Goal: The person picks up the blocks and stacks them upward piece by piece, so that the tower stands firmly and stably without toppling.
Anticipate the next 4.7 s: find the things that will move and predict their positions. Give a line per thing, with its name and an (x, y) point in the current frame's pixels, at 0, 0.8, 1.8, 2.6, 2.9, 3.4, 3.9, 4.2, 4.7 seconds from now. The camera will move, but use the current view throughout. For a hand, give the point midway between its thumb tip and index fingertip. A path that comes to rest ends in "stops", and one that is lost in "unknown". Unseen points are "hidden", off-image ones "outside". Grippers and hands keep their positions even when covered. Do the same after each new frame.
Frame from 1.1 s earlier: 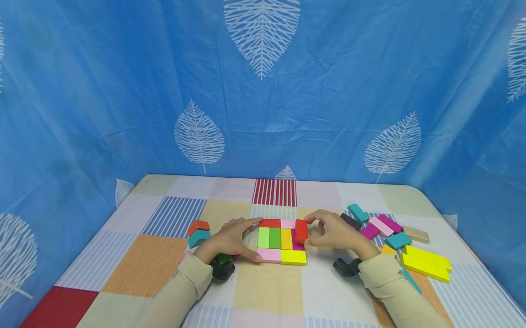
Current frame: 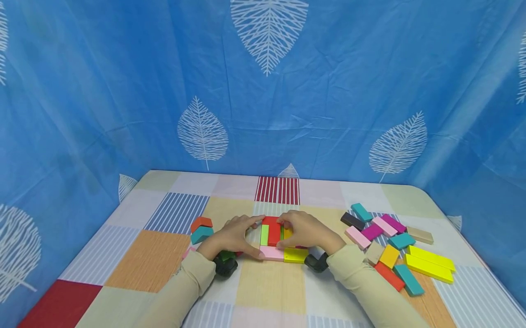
light blue wooden block: (378, 284) (378, 284) (378, 284) (379, 283) (379, 283) (349, 269) (328, 251) (315, 242) (301, 237)
right hand: (280, 238) (283, 234) (348, 245) (382, 281) (378, 284) (354, 273) (331, 254) (319, 244) (305, 239)

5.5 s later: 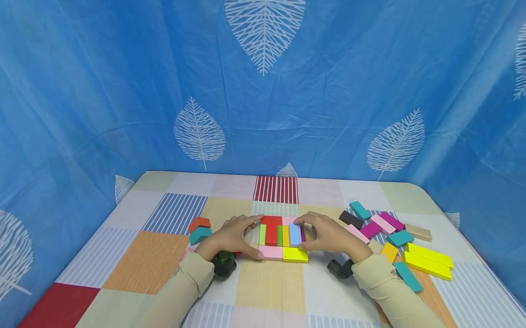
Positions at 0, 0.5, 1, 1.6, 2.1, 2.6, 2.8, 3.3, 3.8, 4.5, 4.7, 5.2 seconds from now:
long yellow wooden block: (431, 255) (431, 255) (431, 255) (431, 255) (431, 254) (436, 244) (432, 238) (411, 233) (381, 234) (340, 232) (329, 232) (302, 228)
right hand: (298, 237) (320, 235) (386, 233) (445, 255) (447, 261) (455, 248) (454, 243) (429, 239) (400, 237) (359, 234) (347, 233) (319, 229)

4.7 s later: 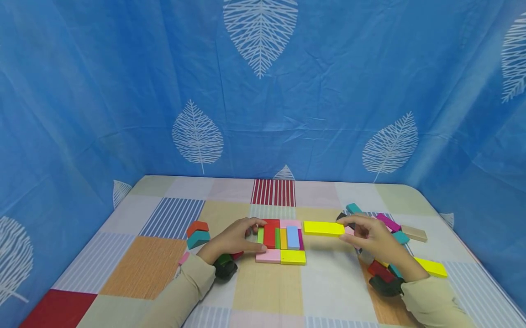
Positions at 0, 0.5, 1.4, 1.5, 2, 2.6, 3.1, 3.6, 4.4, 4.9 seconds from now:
long yellow wooden block: (324, 229) (298, 227) (280, 225) stops
long yellow wooden block: (431, 267) (431, 267) (431, 267) (431, 267) (431, 267) (431, 267) (431, 267) (431, 267) (420, 259) (421, 258)
right hand: (342, 232) (315, 229) (295, 227) (294, 227) (294, 228) (312, 230) (349, 232) (383, 239) (429, 264) (432, 267)

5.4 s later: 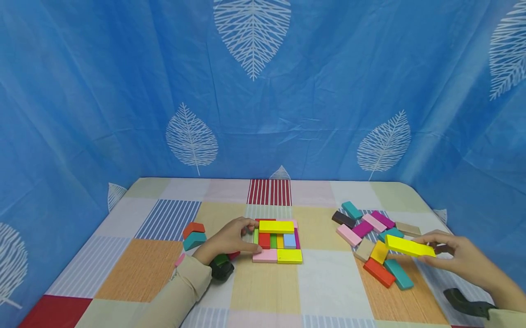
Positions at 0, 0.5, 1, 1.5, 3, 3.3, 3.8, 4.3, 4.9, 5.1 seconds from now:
long yellow wooden block: (410, 247) (379, 247) (350, 249) (323, 247) (277, 240) stops
right hand: (420, 251) (386, 251) (355, 248) (329, 249) (288, 244) (290, 241) (292, 237) (291, 238) (291, 236) (296, 233)

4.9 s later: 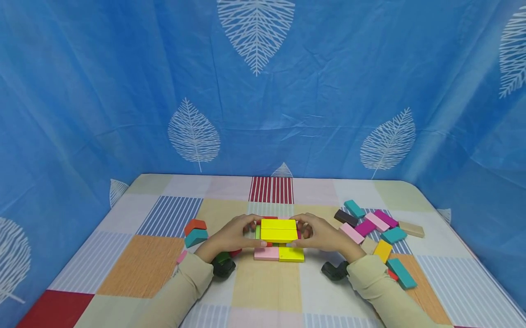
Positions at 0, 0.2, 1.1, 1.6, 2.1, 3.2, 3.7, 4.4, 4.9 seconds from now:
pink wooden block: (352, 233) (352, 233) (352, 233) (350, 234) (340, 231) (303, 223) (287, 226) (273, 226) (272, 226)
right hand: (293, 234) (298, 231) (353, 226) (354, 236) (340, 234) (306, 226) (290, 229) (276, 229) (275, 227)

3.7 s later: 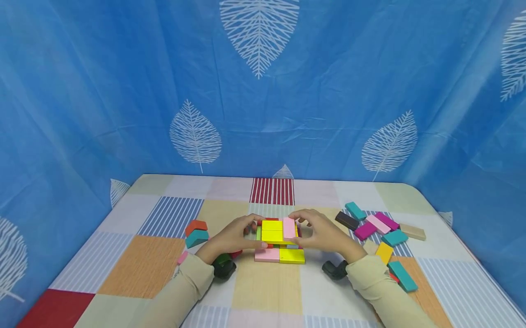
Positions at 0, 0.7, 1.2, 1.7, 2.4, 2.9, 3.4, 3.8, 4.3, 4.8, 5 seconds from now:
pink wooden block: (288, 228) (275, 228) stops
dark brown wooden block: (347, 220) (347, 220) (347, 220) (346, 220) (345, 220) (337, 227) (332, 227) (316, 224) (299, 228) (288, 228) (286, 228)
right hand: (291, 231) (278, 231) (277, 229) (315, 214) (353, 219) (341, 227) (336, 229) (321, 225) (304, 230) (292, 231) (290, 231)

